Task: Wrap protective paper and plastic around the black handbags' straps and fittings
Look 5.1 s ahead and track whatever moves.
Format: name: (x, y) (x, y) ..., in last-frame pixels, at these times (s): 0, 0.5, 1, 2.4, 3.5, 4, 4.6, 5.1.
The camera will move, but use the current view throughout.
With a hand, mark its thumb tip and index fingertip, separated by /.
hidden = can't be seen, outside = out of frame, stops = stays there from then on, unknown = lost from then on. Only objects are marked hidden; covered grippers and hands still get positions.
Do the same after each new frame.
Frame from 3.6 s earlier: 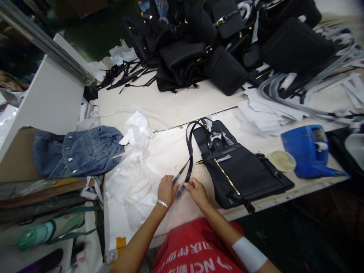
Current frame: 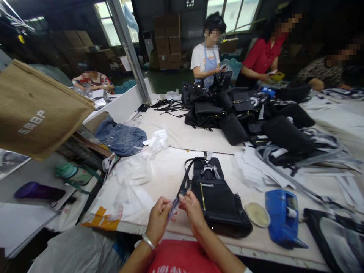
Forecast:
black handbag with gold zipper and strap: (216, 199) (209, 194) (218, 191) (223, 196) (218, 204) (223, 207) (228, 203) (221, 201)
translucent plastic strap sleeve: (173, 209) (160, 206) (168, 208) (178, 204) (135, 255) (163, 247) (177, 234) (168, 225)
left hand: (173, 204)/(172, 205) (160, 200)/(160, 204) (166, 202)/(166, 208) (176, 200)/(176, 204) (166, 225)/(166, 217) (143, 257)/(145, 246) (180, 231)/(182, 242) (172, 232)/(173, 230)
right hand: (182, 196)/(181, 194) (175, 189)/(176, 186) (186, 183)/(182, 181) (186, 197)/(184, 201) (172, 209)/(168, 210) (182, 213)/(175, 212) (189, 218)/(180, 214) (176, 217)/(173, 215)

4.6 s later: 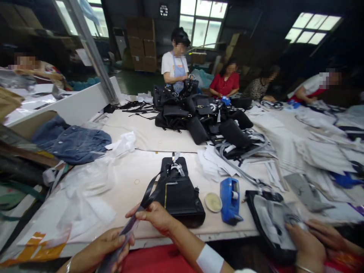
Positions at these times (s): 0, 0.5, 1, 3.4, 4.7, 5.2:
black handbag with gold zipper and strap: (179, 195) (175, 194) (177, 197) (185, 191) (177, 187) (177, 181)
translucent plastic strap sleeve: (124, 235) (118, 229) (134, 217) (140, 217) (142, 204) (149, 190)
left hand: (128, 232)/(132, 243) (122, 235)/(125, 233) (125, 225)/(128, 219) (136, 213)/(137, 217) (135, 205)/(136, 210) (145, 189)/(145, 194)
right hand: (137, 216)/(130, 214) (127, 218)/(125, 217) (143, 197)/(141, 198) (145, 205)/(144, 204) (145, 195)/(143, 198) (156, 182)/(155, 188)

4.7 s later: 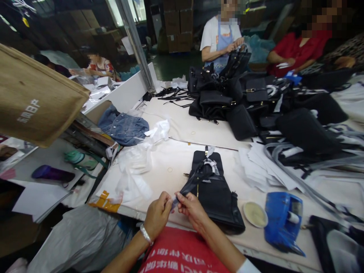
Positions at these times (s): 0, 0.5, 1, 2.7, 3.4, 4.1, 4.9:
black handbag with gold zipper and strap: (215, 193) (215, 185) (215, 182) (216, 181) (215, 184) stops
translucent plastic strap sleeve: (176, 200) (184, 188) (190, 182) (197, 170) (199, 170) (198, 168) (203, 168)
left hand: (170, 200)/(171, 204) (180, 186)/(179, 191) unknown
right hand: (180, 193)/(177, 194) (191, 181)/(189, 186) (199, 179)/(199, 185) (212, 164)/(205, 163) (202, 167)/(199, 167) (202, 166)/(200, 167) (206, 164)/(203, 163)

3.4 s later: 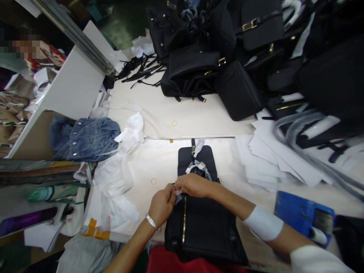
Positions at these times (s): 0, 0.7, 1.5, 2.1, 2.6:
black handbag with gold zipper and strap: (201, 216) (203, 212) (203, 210) stops
translucent plastic strap sleeve: (178, 196) (179, 186) (187, 182) stops
left hand: (173, 193)/(174, 196) (174, 185)/(175, 188) (182, 181)/(183, 182) stops
right hand: (183, 189)/(179, 188) (185, 181)/(184, 182) (190, 178)/(186, 176) (190, 183)/(191, 183) (196, 176)/(194, 173)

